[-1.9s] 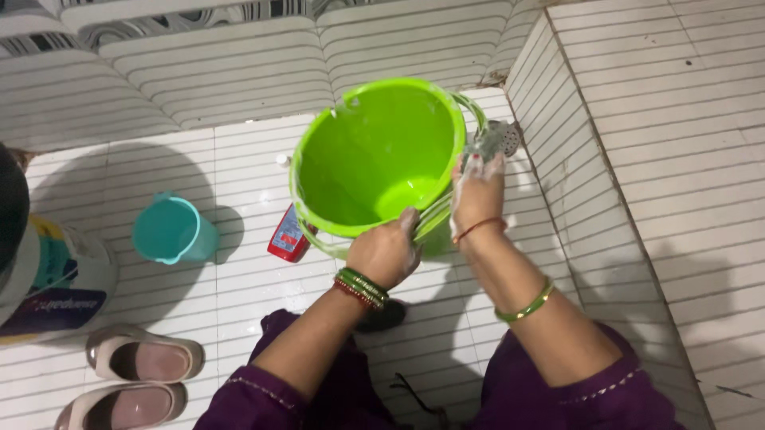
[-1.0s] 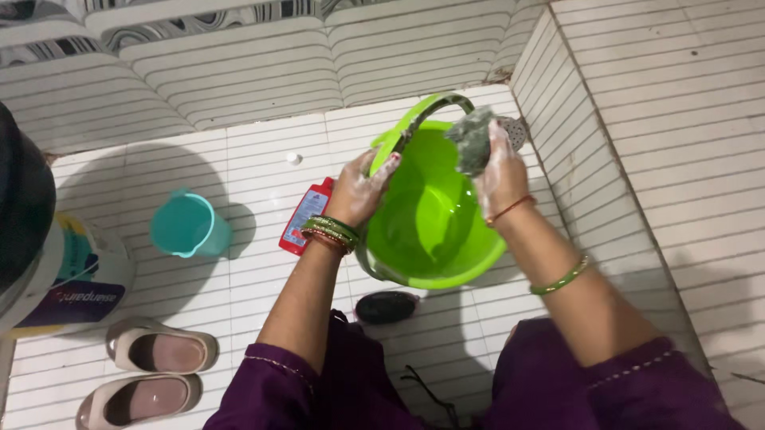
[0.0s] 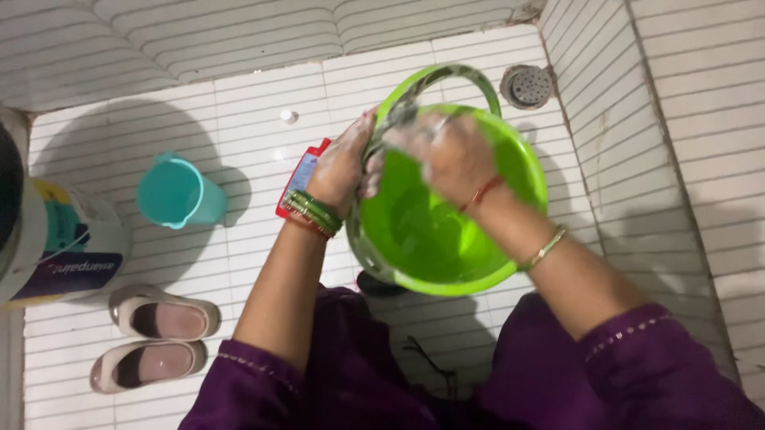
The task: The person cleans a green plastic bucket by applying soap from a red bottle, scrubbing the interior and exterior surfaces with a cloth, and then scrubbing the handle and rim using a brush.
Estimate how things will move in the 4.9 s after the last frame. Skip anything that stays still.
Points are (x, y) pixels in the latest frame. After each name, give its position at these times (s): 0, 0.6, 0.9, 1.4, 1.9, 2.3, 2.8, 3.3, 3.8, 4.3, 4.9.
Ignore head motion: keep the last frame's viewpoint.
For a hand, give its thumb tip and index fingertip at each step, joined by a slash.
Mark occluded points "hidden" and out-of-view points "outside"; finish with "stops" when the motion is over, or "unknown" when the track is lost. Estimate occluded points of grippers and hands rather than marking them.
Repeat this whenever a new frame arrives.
green plastic bucket: (452, 201) (436, 203) (433, 204) (416, 146) (404, 136) (420, 137) (424, 157) (419, 180) (417, 194) stops
dark green scrubbing cloth: (403, 116) (482, 80) (442, 143) (382, 255) (364, 153) (367, 203) (419, 93) (468, 97) (459, 84) (449, 103) (462, 80)
left hand: (365, 114)/(390, 112) (376, 121)/(399, 128) (386, 128)/(380, 102) (352, 100)/(348, 86) (349, 123)/(360, 95) (334, 99)/(348, 75) (379, 124)/(372, 101) (360, 132)/(348, 114) (378, 121)/(367, 111) (377, 120)/(357, 137) (375, 124)/(358, 137)
right hand: (427, 136)/(395, 122) (480, 88)/(490, 66) (442, 129)/(445, 129) (399, 260)/(394, 248) (358, 166)/(356, 148) (356, 178)/(353, 165) (405, 94)/(414, 74) (461, 96)/(480, 81) (456, 101)/(450, 70) (464, 111)/(437, 93) (449, 83)/(445, 72)

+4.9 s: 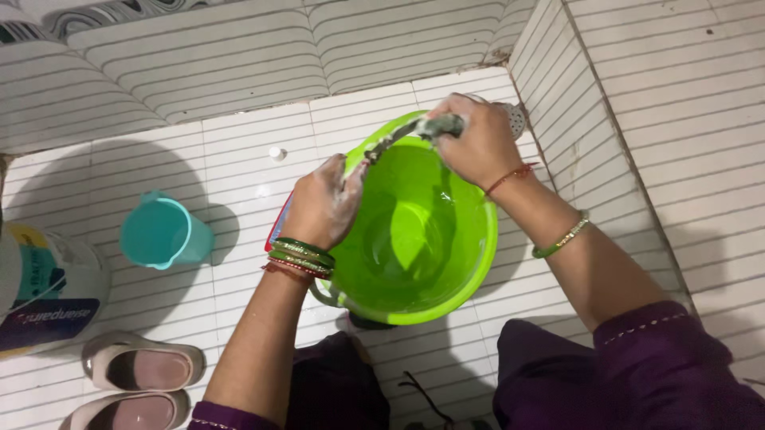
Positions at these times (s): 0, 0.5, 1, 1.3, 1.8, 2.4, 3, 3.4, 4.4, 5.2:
green plastic bucket: (409, 229) (405, 226) (403, 237) (391, 234) (391, 223) (393, 228) (395, 219) (388, 207) (396, 225) (417, 239)
dark green scrubbing cloth: (442, 125) (417, 128) (436, 124) (463, 151) (465, 109) (438, 119) (466, 130) (471, 127) (483, 145) (416, 142)
left hand: (362, 167)/(346, 178) (348, 168)/(338, 174) (332, 166)/(325, 184) (309, 167)/(307, 184) (300, 150)/(296, 120) (346, 132)/(323, 116) (366, 111)/(353, 111) (372, 111)/(365, 102) (355, 122)/(344, 124) (387, 147)/(362, 155)
right hand: (430, 128)/(426, 118) (422, 136)/(410, 122) (435, 134)/(424, 118) (466, 157)/(455, 138) (458, 120)/(467, 106) (422, 123)/(416, 105) (448, 128)/(442, 112) (452, 134)/(448, 118) (463, 147)/(472, 134) (418, 146)/(397, 145)

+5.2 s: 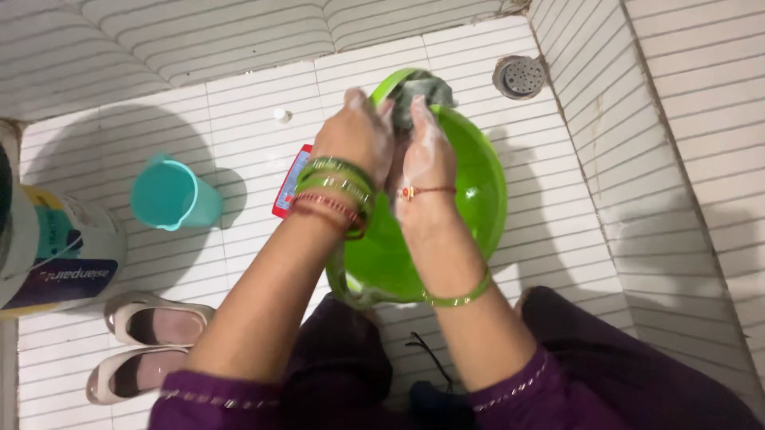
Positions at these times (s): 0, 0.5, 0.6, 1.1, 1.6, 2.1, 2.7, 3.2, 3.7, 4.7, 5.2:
green plastic bucket: (418, 203) (390, 207) (383, 196) (385, 154) (394, 137) (394, 163) (405, 143) (454, 161) (422, 150) (419, 182) (323, 130)
dark green scrubbing cloth: (418, 98) (430, 101) (406, 95) (431, 51) (441, 22) (408, 55) (456, 29) (465, 20) (378, 87) outside (449, 27)
left hand: (386, 104)/(361, 113) (394, 179)/(367, 175) (397, 169)/(372, 163) (381, 203)/(357, 190) (382, 179)/(357, 165) (370, 171)/(346, 165) (341, 164)/(322, 149) (300, 129)/(308, 150) (363, 106)/(338, 88) (374, 154)/(333, 134) (377, 166)/(379, 154)
right hand: (420, 102)/(398, 102) (448, 93)/(426, 89) (420, 86)/(403, 95) (448, 40)/(437, 44) (446, 15)/(438, 2) (426, 37)/(397, 39) outside/(470, 4) outside (389, 72)/(365, 104) outside (450, 3)/(427, 45)

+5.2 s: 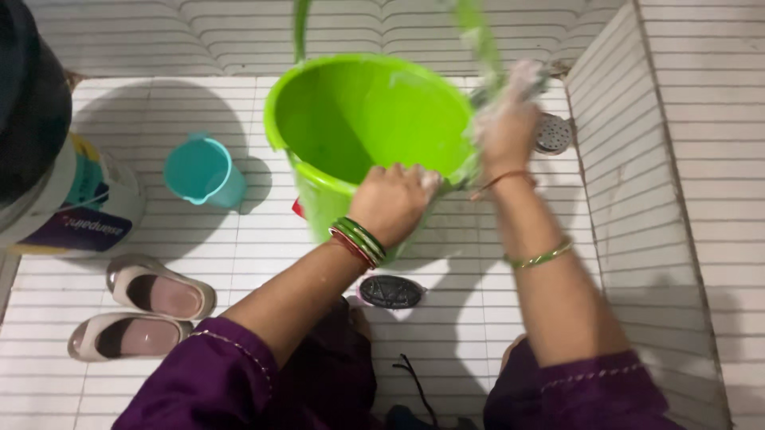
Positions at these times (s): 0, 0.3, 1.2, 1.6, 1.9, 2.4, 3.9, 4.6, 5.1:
green plastic bucket: (371, 149) (368, 151) (437, 191) (448, 187) (450, 193) (436, 170) (447, 168) stops
dark green scrubbing cloth: (514, 86) (497, 101) hidden hidden hidden hidden hidden hidden hidden
black scrub brush with pink bristles: (391, 291) (391, 291) (391, 291) (393, 298) (395, 310) (453, 196) (390, 67) (402, 70) (411, 66)
left hand: (419, 193)/(423, 182) (429, 217)/(435, 203) (533, 228)/(522, 193) (328, 164)/(311, 161) (357, 185)/(355, 177) (330, 131)/(350, 127) (353, 141)/(361, 129) (351, 136)/(361, 126) (364, 138)/(360, 120)
right hand: (520, 67)/(490, 97) (515, 75)/(490, 104) (487, 228)/(489, 229) (412, 336)/(402, 320) (413, 328)/(403, 318) (479, 252)/(477, 209) (391, 107)/(394, 59) (397, 112)/(414, 85) (406, 107)/(408, 62)

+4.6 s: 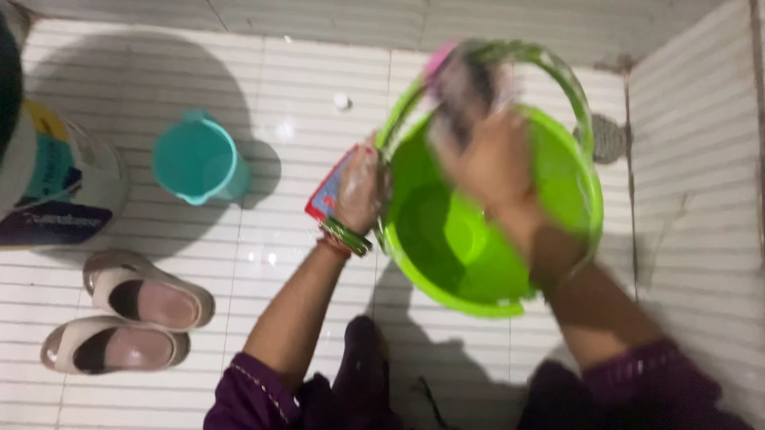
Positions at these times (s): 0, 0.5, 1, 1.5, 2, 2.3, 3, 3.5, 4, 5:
green plastic bucket: (493, 207) (492, 216) (489, 214) (485, 212) (487, 211) (492, 213) (500, 194) (505, 195) (500, 209) (497, 197)
black scrub brush with pink bristles: (463, 91) (480, 92) (589, 121) (658, 155) (621, 173) (444, 195) (420, 151) (452, 138) (452, 126) (449, 227)
left hand: (373, 150)/(384, 133) (393, 162)/(387, 132) (385, 155)/(388, 131) (376, 146)/(385, 126) (370, 140)/(389, 120) (373, 141)/(396, 119) (385, 165)/(403, 135) (392, 152)/(410, 127) (389, 145)/(413, 128) (474, 196)/(465, 138)
right hand: (437, 130)/(460, 94) (450, 127)/(461, 68) (557, 119)/(627, 48) (674, 126)/(638, 102) (620, 140)/(589, 122) (420, 199)/(458, 143) (397, 188)/(432, 141) (416, 177)/(442, 115) (429, 174)/(433, 109) (433, 235)/(468, 182)

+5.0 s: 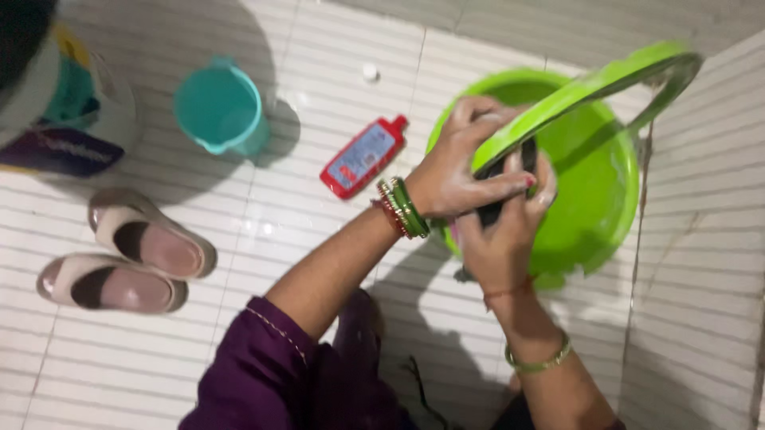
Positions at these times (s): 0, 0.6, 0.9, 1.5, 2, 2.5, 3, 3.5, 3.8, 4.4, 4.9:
green plastic bucket: (535, 177) (546, 167) (534, 162) (541, 167) (535, 171) (526, 182) (535, 184) (531, 186) (517, 183) (549, 168) (548, 179)
black scrub brush with pink bristles: (502, 185) (481, 184) (470, 185) (483, 158) (496, 111) (453, 229) (494, 229) (454, 242) (457, 244) (486, 158) (517, 123)
left hand: (516, 169)/(517, 108) (461, 102)/(499, 111) (459, 99)/(498, 82) (465, 116)/(503, 117) (448, 131)/(484, 120) (425, 123)/(458, 131) (409, 106)/(431, 140) (423, 106)/(446, 142) (433, 105)/(457, 144) (447, 115)/(477, 81) (464, 106)/(472, 80)
right hand: (465, 204)/(514, 152) (439, 214)/(487, 164) (432, 219)/(470, 167) (446, 184)/(497, 138) (461, 142)/(524, 93) (430, 260)/(460, 205) (473, 273)/(497, 225) (430, 278)/(440, 235) (440, 285)/(442, 251) (449, 184)/(493, 129) (505, 116)/(562, 53)

